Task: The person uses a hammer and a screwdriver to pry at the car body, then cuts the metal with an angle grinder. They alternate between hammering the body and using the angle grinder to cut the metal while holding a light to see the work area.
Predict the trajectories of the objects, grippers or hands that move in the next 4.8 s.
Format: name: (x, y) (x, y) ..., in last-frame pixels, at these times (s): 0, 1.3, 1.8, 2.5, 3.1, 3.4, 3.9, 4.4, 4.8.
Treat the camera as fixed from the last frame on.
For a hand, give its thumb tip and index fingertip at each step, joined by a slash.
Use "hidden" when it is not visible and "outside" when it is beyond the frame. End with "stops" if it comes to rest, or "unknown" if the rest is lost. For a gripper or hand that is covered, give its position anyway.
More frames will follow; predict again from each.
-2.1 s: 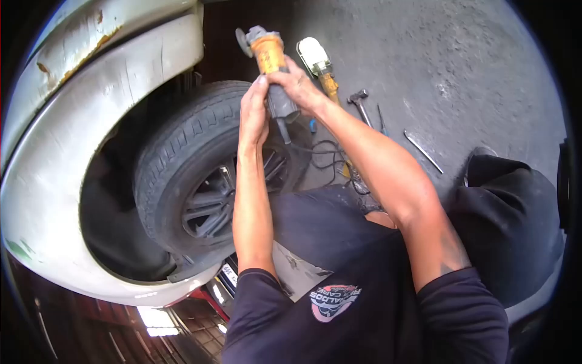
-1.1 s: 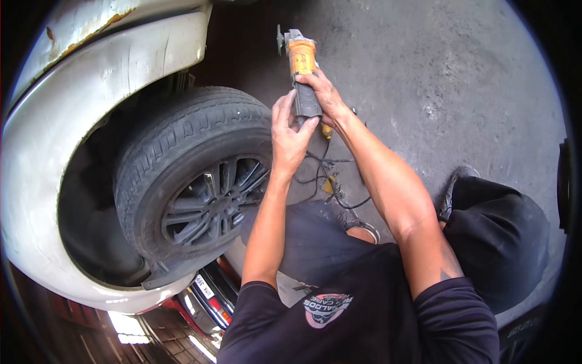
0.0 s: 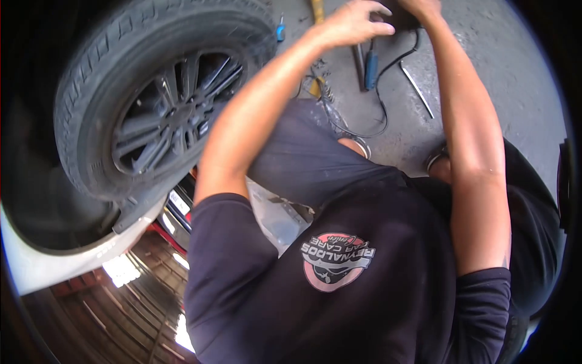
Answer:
orange and black angle grinder: (397, 7) outside stops
ball-peen hammer with metal handle: (358, 56) (359, 42) (328, 12) outside outside outside outside outside outside
left hand: (388, 30)/(388, 16) (376, 39)/(359, 39) (324, 8)/(320, 9) (94, 17)/(83, 12) (84, 2)/(86, 1) unknown

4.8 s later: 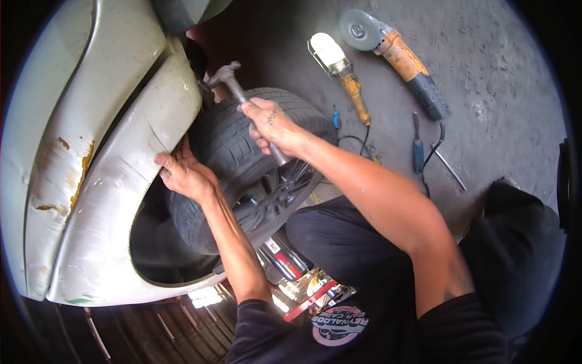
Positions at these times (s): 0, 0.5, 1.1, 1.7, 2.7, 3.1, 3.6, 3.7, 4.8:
ball-peen hammer with metal handle: (252, 111) (246, 117) (236, 107) (250, 118) (208, 174) (209, 175) (210, 168) (214, 166) (347, 105)
left hand: (155, 160)/(159, 139) (154, 160)/(158, 139) (153, 160)/(158, 139) (221, 124)/(212, 115) (217, 138)/(206, 113) (223, 124)/(213, 108) (225, 126)/(215, 111) (231, 119)/(219, 109) (299, 83)/(307, 75)
right hand: (241, 106)/(237, 116) (240, 107)/(236, 118) (234, 112)/(238, 105) (276, 141)/(264, 107) (200, 169)/(183, 147) (198, 170)/(188, 149) (206, 163)/(189, 144) (214, 163)/(192, 145) (361, 119)/(348, 96)

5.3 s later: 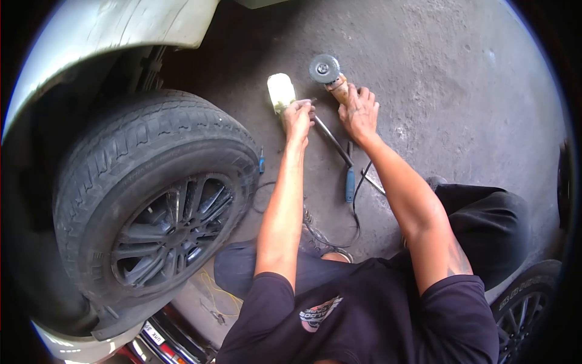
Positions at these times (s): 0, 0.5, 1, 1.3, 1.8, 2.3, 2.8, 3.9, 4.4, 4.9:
orange and black angle grinder: (344, 96) (324, 93) (278, 84) (304, 77) (288, 75) (256, 74) (247, 72) (242, 74) stops
left hand: (309, 101)/(311, 101) (312, 81)/(316, 90) (280, 72)/(275, 74) (304, 88)/(291, 81) (301, 117)/(279, 87) (246, 63)/(255, 86) (246, 60)/(243, 81) (242, 66)/(242, 85) stops
right hand: (343, 111)/(348, 91) (323, 106)/(325, 89) (276, 108)/(293, 79) (297, 71)/(294, 70) (276, 77)/(276, 77) (260, 71)/(249, 71) (261, 69)/(244, 70) (259, 68)/(243, 73) (255, 72)/(241, 77) (256, 74)/(244, 77)

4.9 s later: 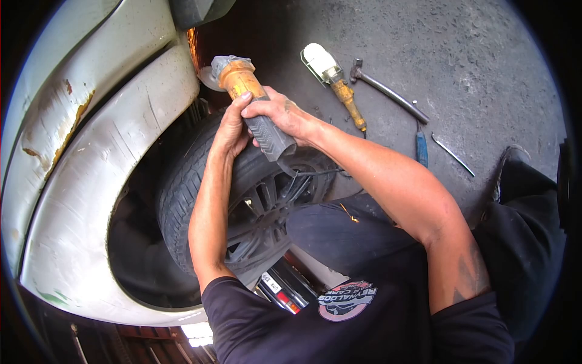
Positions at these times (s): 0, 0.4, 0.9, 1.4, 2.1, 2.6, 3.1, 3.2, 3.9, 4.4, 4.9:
right hand: (246, 112)/(249, 101) (245, 114)/(249, 98) (245, 112)/(249, 94) (246, 117)/(249, 95) (247, 114)/(250, 88) (249, 118)/(252, 87) (249, 119)/(253, 86) (249, 117)/(252, 85) (250, 119)/(252, 87) (250, 118)/(255, 85) (251, 120)/(256, 84)

